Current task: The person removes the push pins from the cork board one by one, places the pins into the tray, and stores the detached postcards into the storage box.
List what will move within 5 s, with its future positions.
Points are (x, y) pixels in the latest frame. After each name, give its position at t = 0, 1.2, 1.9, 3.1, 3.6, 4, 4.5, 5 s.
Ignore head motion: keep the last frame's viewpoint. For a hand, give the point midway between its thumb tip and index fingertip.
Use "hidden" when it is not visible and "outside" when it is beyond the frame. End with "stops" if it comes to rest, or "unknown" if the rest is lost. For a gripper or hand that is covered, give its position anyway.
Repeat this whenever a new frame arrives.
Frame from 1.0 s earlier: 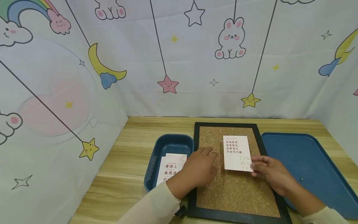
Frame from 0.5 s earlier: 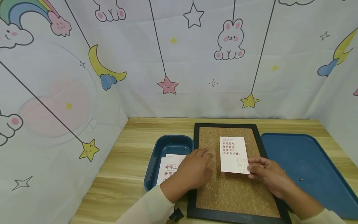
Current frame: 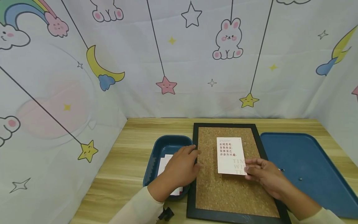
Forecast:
white postcard with four lines of red text: (231, 156) (224, 156) (219, 157) (211, 158) (209, 158) (207, 158) (205, 160) (202, 161)
left hand: (197, 157) (180, 155) (174, 155) (166, 156) (162, 155) (160, 153) (154, 152) (149, 153)
right hand: (240, 163) (233, 163) (229, 165) (221, 166) (219, 165) (217, 166) (215, 167) (212, 168)

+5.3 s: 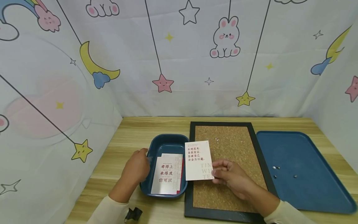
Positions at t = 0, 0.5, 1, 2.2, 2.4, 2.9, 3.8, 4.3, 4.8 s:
white postcard with four lines of red text: (199, 161) (197, 162) (194, 163) (186, 165) (184, 165) (182, 166) (163, 173) stops
right hand: (208, 167) (206, 168) (203, 170) (196, 172) (194, 172) (192, 172) (188, 176) (190, 176) unknown

